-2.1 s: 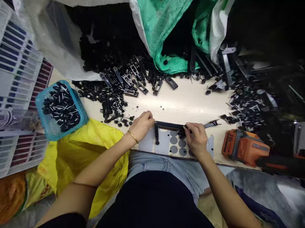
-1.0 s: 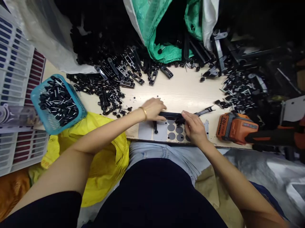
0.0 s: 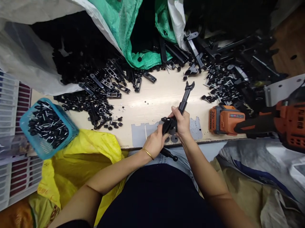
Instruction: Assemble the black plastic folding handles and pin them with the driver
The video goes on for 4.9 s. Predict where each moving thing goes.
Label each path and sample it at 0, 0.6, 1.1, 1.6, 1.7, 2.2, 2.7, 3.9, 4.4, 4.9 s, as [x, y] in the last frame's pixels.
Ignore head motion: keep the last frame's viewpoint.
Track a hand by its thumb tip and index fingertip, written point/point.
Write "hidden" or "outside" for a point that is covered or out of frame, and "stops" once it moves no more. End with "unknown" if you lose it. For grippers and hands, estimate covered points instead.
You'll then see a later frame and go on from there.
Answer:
black folding handle assembly: [172, 123] [173, 125] [172, 123] [171, 122] [170, 122] [177, 110] [182, 108] [160, 142] [148, 99] [156, 102]
left hand: [167, 134]/[164, 127] [166, 121]/[172, 123] [165, 116]/[173, 120] [165, 117]/[171, 118] [164, 117]/[172, 119] [156, 108]/[166, 125] [170, 133]/[167, 109] [159, 151]/[162, 134] [151, 103]/[146, 92] [168, 104]/[167, 94]
right hand: [172, 106]/[172, 115] [170, 110]/[170, 120] [170, 108]/[169, 117] [171, 105]/[168, 116] [168, 106]/[167, 116] [182, 95]/[180, 103] [188, 93]/[184, 102] [164, 149]/[170, 156] [173, 74]/[163, 84] [164, 51]/[169, 51]

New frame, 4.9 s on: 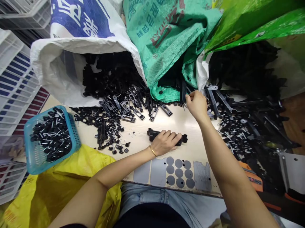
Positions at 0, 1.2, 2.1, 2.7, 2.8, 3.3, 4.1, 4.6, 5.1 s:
black folding handle assembly: [167, 137] [174, 128] stops
black plastic handle body: [183, 92] [191, 159] [174, 160] stops
short black plastic link: [166, 110] [159, 153] [164, 156] [165, 157] [166, 156] [167, 156] [166, 156] [168, 155] hidden
left hand: [179, 145]/[180, 134] [160, 153]/[160, 147] [167, 159]/[166, 151] [167, 159]/[167, 151] [168, 158]/[168, 151] [168, 158]/[169, 150] [167, 158]/[169, 149] [170, 156]/[170, 150] [172, 153]/[173, 148]
right hand: [185, 96]/[189, 98] [197, 169]/[203, 153] [174, 165]/[174, 151] stops

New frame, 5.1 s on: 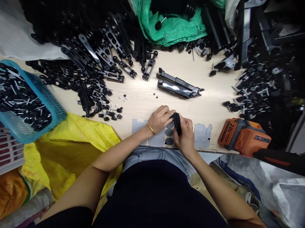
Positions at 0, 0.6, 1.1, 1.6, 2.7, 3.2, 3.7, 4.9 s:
black plastic handle body: [177, 124] [180, 122] [172, 124] [172, 123] [167, 120] [173, 135] [171, 140] [176, 139]
short black plastic link: hidden hidden [157, 113] [157, 113] [163, 142] [171, 164] [171, 169] [167, 160]
black forked plastic arm: [246, 30] [246, 30] [246, 30] [206, 123] [206, 118] [212, 123] [208, 125] [254, 146]
left hand: [175, 116]/[176, 111] [177, 115]/[179, 112] [161, 113]/[165, 108] [158, 116]/[159, 103] [167, 125]/[168, 118] [173, 140]/[176, 136] [170, 146]/[173, 139] [171, 142]/[178, 132]
right hand: [176, 129]/[178, 112] [178, 127]/[181, 110] [224, 81]/[228, 72] [223, 116]/[215, 112] [191, 119]/[196, 125] [196, 112]/[188, 119] [190, 115]/[182, 128] [219, 128]/[198, 125]

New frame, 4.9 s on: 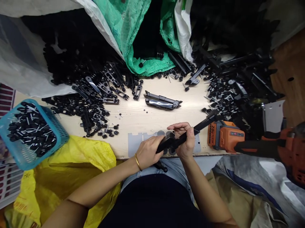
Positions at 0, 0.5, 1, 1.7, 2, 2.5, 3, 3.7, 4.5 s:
black plastic handle body: [164, 143] [166, 148] [158, 131] [155, 125] [155, 125] [155, 125] [155, 125] [155, 125] [157, 125]
short black plastic link: [161, 167] [151, 157] [143, 148] [143, 136] stops
black forked plastic arm: [196, 129] [187, 128] [182, 128] [175, 130] [175, 130] [175, 130] [175, 130] [182, 130] [186, 131]
metal pin with black knob: hidden hidden hidden [192, 90] [194, 93] [181, 108] [177, 124] hidden hidden
left hand: [162, 148]/[166, 138] [163, 155]/[167, 145] [155, 135]/[159, 128] [123, 113]/[126, 111] [115, 129]/[113, 121] [125, 108]/[120, 103] [119, 116]/[120, 113] [133, 125]/[139, 124] [143, 124]/[144, 122]
right hand: [191, 127]/[177, 127] [188, 123]/[179, 136] [192, 126]/[189, 129] [189, 90]/[190, 89] [193, 98]/[194, 96] [181, 112]/[183, 109] [180, 124]/[179, 121] [168, 125]/[167, 124] [171, 134]/[170, 123]

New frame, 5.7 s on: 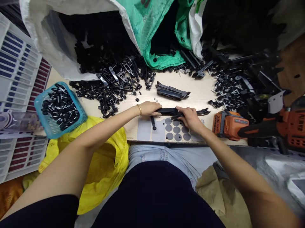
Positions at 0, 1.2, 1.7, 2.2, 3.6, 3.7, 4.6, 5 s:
black plastic handle body: [167, 111] [164, 152] [167, 129] [182, 123] [168, 81] [168, 80] [168, 85] [168, 85]
black forked plastic arm: [194, 113] [169, 144] [180, 132] [193, 118] [172, 75] [173, 75] [169, 79] [169, 79]
black plastic handle body: [188, 61] [188, 61] [188, 61] [188, 61] [177, 115] [178, 114] [177, 122] [177, 124]
short black plastic link: hidden hidden hidden hidden hidden hidden [133, 103] [154, 114]
left hand: [160, 115]/[159, 112] [161, 155]/[167, 139] [169, 134]/[170, 115] [186, 127]/[189, 107] [172, 95]/[180, 77] [167, 91]/[173, 76] [139, 104]/[141, 96] [156, 116]/[155, 108]
right hand: [178, 116]/[174, 107] [169, 157]/[178, 157] [175, 132]/[174, 142] unknown

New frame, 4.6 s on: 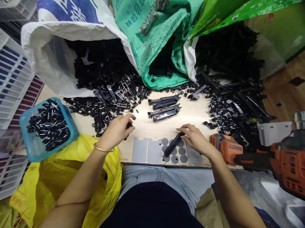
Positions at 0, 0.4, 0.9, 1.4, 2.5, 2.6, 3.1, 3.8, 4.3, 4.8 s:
black plastic handle body: [173, 144] [173, 146] [167, 140] [167, 140] [170, 139] [169, 140] [170, 139] [170, 136] stops
short black plastic link: [129, 125] [149, 135] [160, 138] [160, 136] [163, 134] stops
left hand: [134, 126]/[137, 119] [151, 137]/[151, 129] [161, 141]/[161, 134] [162, 139]/[162, 132] [165, 136]/[164, 132] [165, 136]/[164, 132] [164, 135]/[164, 131] [165, 136]/[165, 131] [166, 131]/[168, 128] [167, 132]/[169, 128]
right hand: [183, 136]/[178, 132] [173, 137]/[179, 130] [166, 143]/[167, 133] [167, 144]/[166, 132] [169, 144]/[167, 132] [169, 144]/[167, 132] [169, 144]/[168, 131] [169, 143]/[168, 129] stops

